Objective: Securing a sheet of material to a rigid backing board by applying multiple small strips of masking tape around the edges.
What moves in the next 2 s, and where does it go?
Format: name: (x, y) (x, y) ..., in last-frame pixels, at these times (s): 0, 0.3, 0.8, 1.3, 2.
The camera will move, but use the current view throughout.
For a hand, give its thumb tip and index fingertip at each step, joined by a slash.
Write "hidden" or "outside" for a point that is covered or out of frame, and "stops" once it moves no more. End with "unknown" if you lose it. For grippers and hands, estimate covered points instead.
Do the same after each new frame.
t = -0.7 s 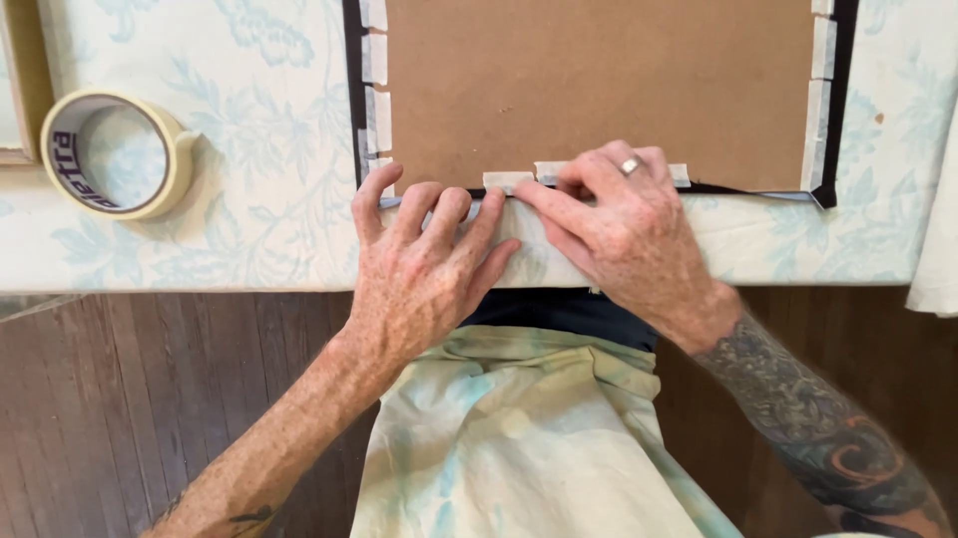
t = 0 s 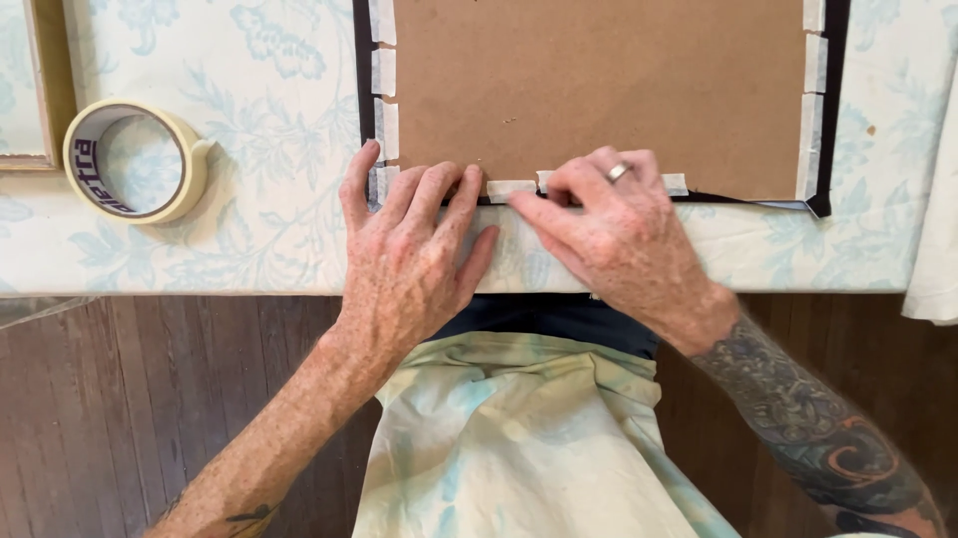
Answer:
left hand: (490, 217)/(475, 171) (495, 206)/(491, 162) (512, 191)/(509, 183) (503, 187)/(485, 200) (512, 183)/(490, 185)
right hand: (533, 208)/(515, 195) (548, 198)/(540, 156) (535, 189)/(539, 185) (525, 197)/(528, 188) (515, 198)/(527, 186)

